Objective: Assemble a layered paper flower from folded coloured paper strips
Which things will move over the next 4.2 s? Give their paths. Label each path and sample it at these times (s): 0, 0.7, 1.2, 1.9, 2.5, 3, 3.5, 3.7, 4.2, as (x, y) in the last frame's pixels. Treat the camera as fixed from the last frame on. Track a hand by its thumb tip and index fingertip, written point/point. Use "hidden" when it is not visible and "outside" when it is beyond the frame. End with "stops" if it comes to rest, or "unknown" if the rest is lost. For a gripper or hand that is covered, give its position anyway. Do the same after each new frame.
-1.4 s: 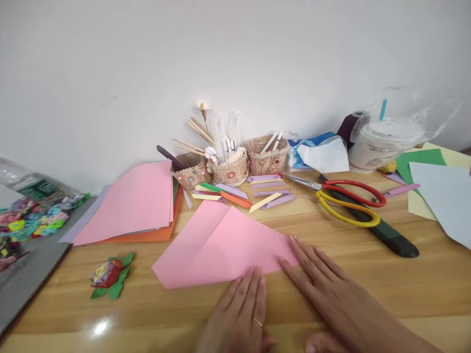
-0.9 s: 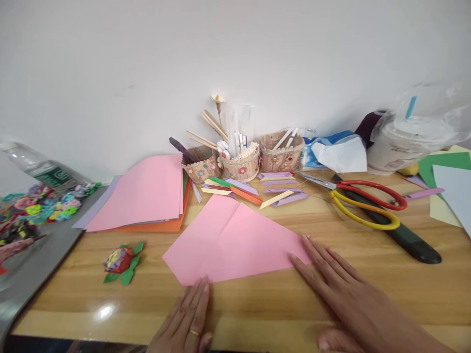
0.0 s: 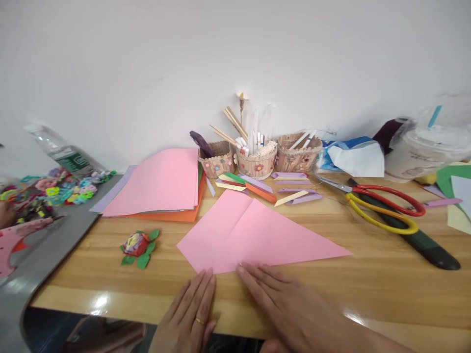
folded pink paper sheet: (249, 234) (242, 237) (250, 269) (265, 241) (275, 274) (273, 253) (269, 255) (275, 229) (274, 223)
left hand: (209, 309)/(215, 283) (197, 310)/(208, 287) unknown
right hand: outside/(239, 275) (349, 288)/(334, 249) (276, 252)/(271, 234) (318, 247)/(309, 244) (328, 265)/(301, 252) (316, 264)/(294, 245) (324, 292)/(299, 269) (317, 261)/(315, 264) (306, 244)/(318, 256)

